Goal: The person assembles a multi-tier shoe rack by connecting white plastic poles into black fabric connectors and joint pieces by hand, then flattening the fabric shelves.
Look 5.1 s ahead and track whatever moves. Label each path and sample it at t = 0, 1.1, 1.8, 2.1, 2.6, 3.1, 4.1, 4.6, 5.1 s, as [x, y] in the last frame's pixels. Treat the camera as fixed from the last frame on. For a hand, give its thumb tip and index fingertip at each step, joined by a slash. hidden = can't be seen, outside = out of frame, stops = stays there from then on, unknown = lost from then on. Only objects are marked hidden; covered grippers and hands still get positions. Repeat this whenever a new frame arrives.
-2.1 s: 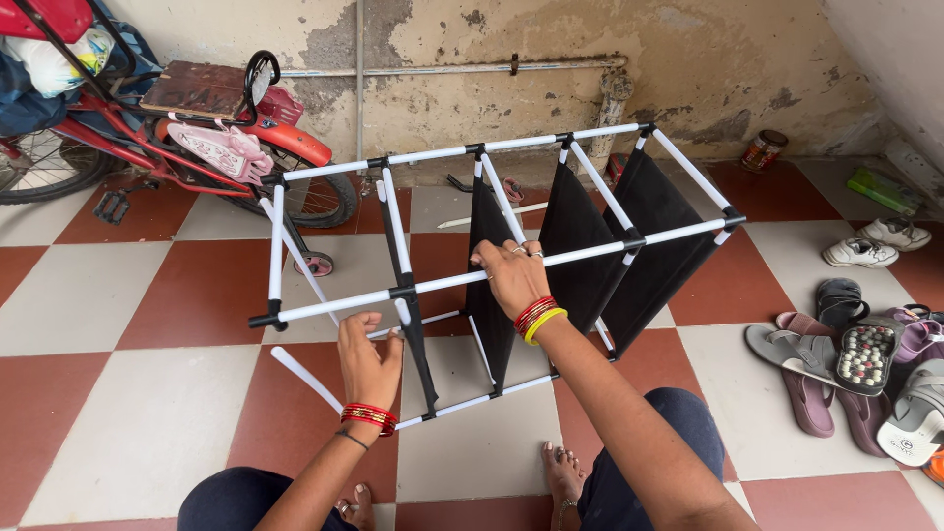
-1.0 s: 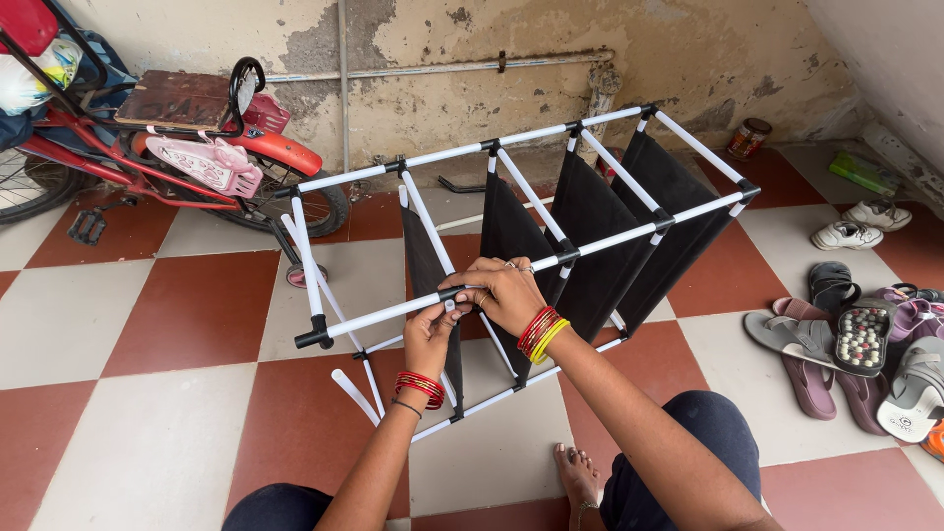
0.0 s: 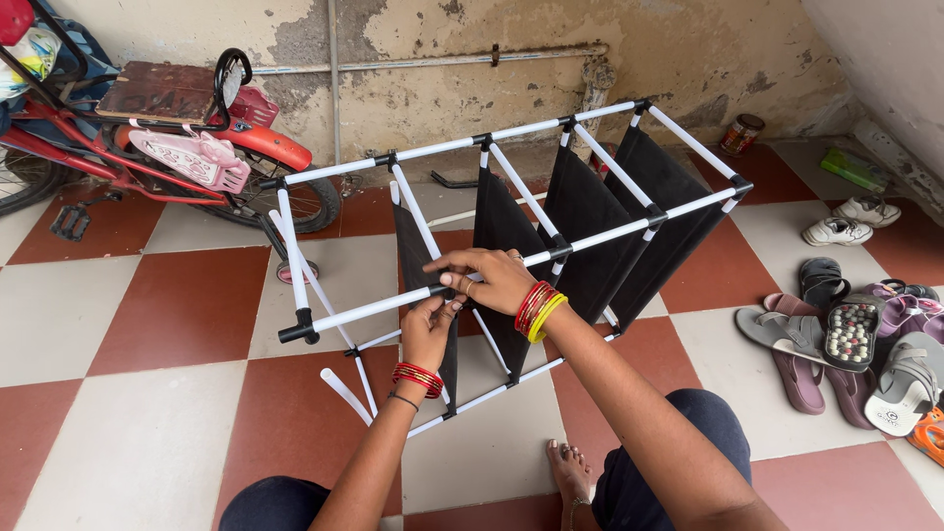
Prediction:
white pole shoe rack with black fabric shelves: [512, 268] [518, 255] [519, 248] [519, 249] [516, 250] [516, 246] [516, 246] [517, 246] [523, 239]
left hand: [457, 302]/[460, 295] [400, 201]/[388, 191] [400, 184]/[404, 173] [401, 182]/[403, 172] [401, 183]/[406, 179] [401, 190]/[397, 188] [397, 156]/[396, 155] [395, 161]/[392, 158] [389, 159]/[406, 155]
right hand: [443, 282]/[432, 270] [422, 248]/[433, 231] [425, 251]/[434, 222] [427, 256]/[436, 222] [428, 257]/[437, 221] [430, 254]/[437, 216] [426, 250]/[438, 218] [413, 227]/[440, 219] [421, 234]/[446, 213]

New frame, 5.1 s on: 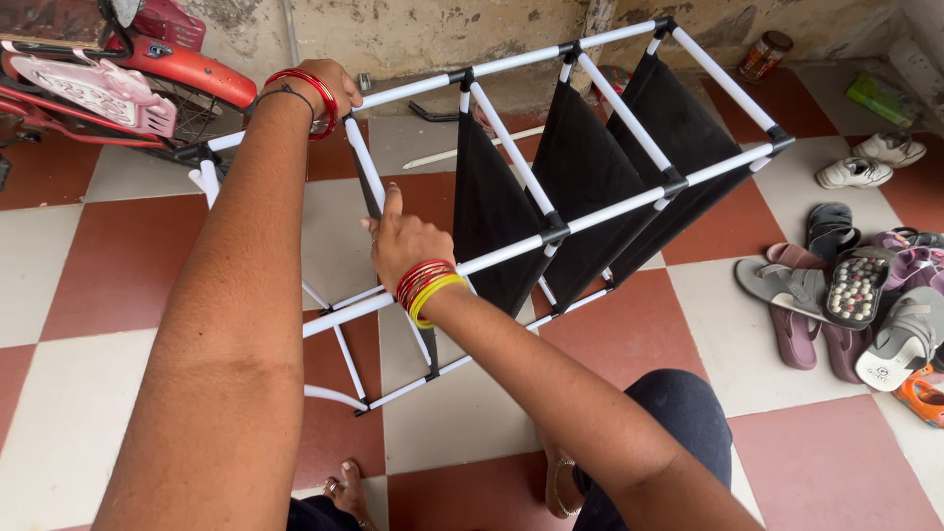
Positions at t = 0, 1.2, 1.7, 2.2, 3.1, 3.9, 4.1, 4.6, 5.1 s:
white pole shoe rack with black fabric shelves: [497, 215] [519, 221] [550, 230] [541, 241] [538, 241] [548, 226] [546, 221] [541, 218] [543, 207]
left hand: [334, 112]/[356, 106] [242, 261]/[253, 225] [325, 334]/[330, 286] [353, 326]/[351, 299] [348, 302]/[358, 301] [347, 309]/[346, 286] [322, 293]/[334, 274] [285, 194]/[277, 175] [310, 149]/[307, 135]
right hand: [363, 220]/[398, 189] [404, 207]/[401, 157] [441, 197]/[440, 149] [321, 315]/[299, 279] [327, 307]/[301, 288] [293, 244]/[344, 199] [295, 265]/[339, 218] [324, 251]/[338, 189] [323, 255]/[334, 187]

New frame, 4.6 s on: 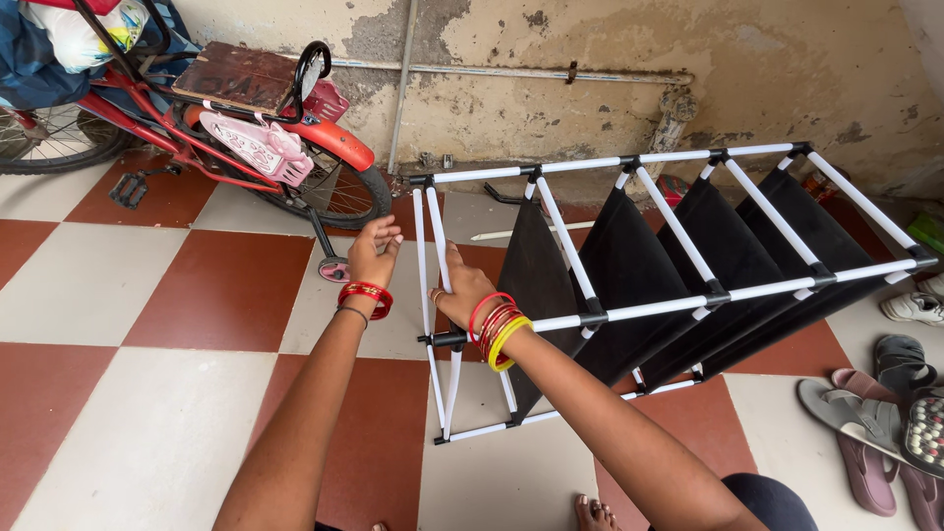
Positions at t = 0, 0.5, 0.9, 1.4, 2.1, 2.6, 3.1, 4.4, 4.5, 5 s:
white pole shoe rack with black fabric shelves: [637, 289] [635, 280] [634, 277] [632, 277] [626, 269] [633, 274] [632, 273] [624, 275] stops
left hand: [398, 238]/[395, 220] [422, 202]/[421, 191] [418, 197]/[418, 190] [420, 200]/[419, 191] [396, 150]/[403, 151] [435, 163]/[425, 182] [431, 168]/[420, 180] [507, 182]/[509, 168] stops
right hand: [434, 291]/[452, 239] [437, 294]/[453, 237] [437, 294]/[453, 237] [436, 294]/[451, 235] [438, 293]/[454, 234] [437, 292]/[456, 237] [435, 294]/[454, 241] [519, 275]/[559, 221] stops

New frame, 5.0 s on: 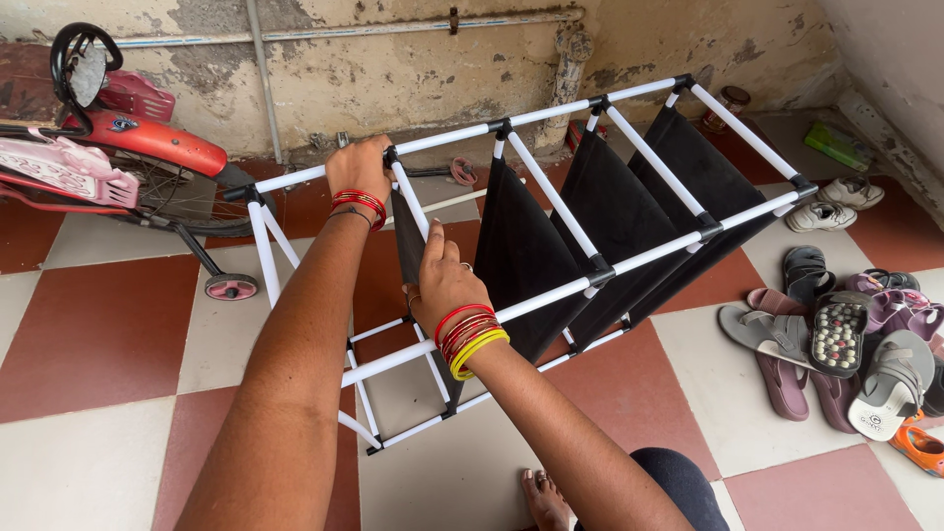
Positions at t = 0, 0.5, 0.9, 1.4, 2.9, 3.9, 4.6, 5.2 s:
white pole shoe rack with black fabric shelves: [533, 265] [535, 264] [537, 259] [533, 255] [536, 272] [524, 294] [442, 328] [446, 303]
left hand: [387, 171]/[387, 155] [387, 172]/[389, 160] [373, 179]/[387, 162] [375, 178]/[388, 159] [366, 307]/[346, 282] [298, 336]/[326, 329] [117, 357]/[155, 343] [124, 233]/[124, 184]
right hand: [406, 290]/[443, 220] [407, 288]/[445, 218] [415, 292]/[447, 214] [415, 258]/[446, 211] [427, 229]/[452, 245] [555, 233]/[570, 206] [437, 262]/[466, 257] [453, 174]/[424, 156]

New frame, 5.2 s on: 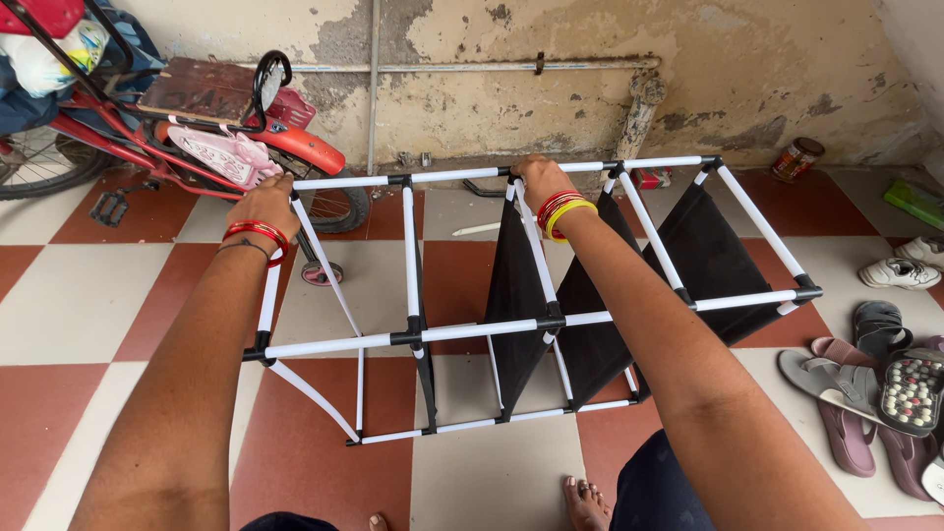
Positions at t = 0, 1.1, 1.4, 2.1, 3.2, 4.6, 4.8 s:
left hand: [283, 210]/[287, 174] [286, 198]/[296, 187] [284, 202]/[297, 189] [290, 206]/[299, 188] [397, 191]/[408, 188] [430, 288]/[408, 231] [422, 296]/[397, 240]
right hand: [539, 185]/[516, 169] [533, 178]/[516, 170] [534, 179]/[520, 170] [539, 183]/[519, 171] [540, 184]/[519, 172] [522, 246]/[545, 223] [527, 258]/[538, 227]

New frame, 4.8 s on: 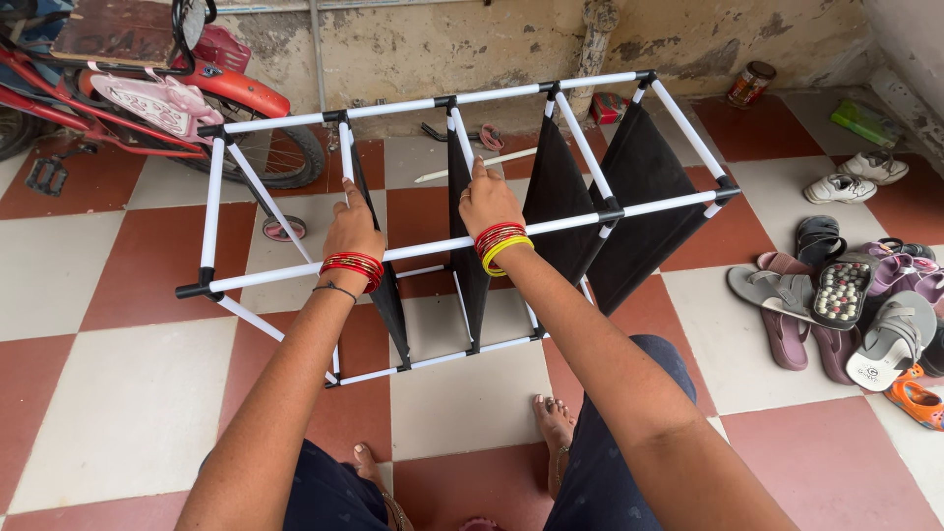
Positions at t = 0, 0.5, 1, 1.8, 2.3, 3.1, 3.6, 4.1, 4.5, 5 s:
white pole shoe rack with black fabric shelves: [472, 232] [408, 256] [386, 264] [391, 247] [392, 250] [396, 248] [397, 257] stops
left hand: [372, 233]/[341, 179] [280, 247]/[252, 197] [374, 197]/[346, 157] [390, 210]/[365, 164] [390, 209]/[368, 161] [382, 206]/[359, 160] [394, 231]/[354, 186] stops
right hand: [471, 189]/[481, 159] [388, 207]/[401, 176] [455, 148]/[438, 127] [477, 123]/[476, 107] [468, 126]/[478, 106] [448, 189]/[473, 160] [457, 178]/[487, 154] [570, 137]/[592, 120] [589, 145]/[604, 128] [565, 155]/[588, 122]

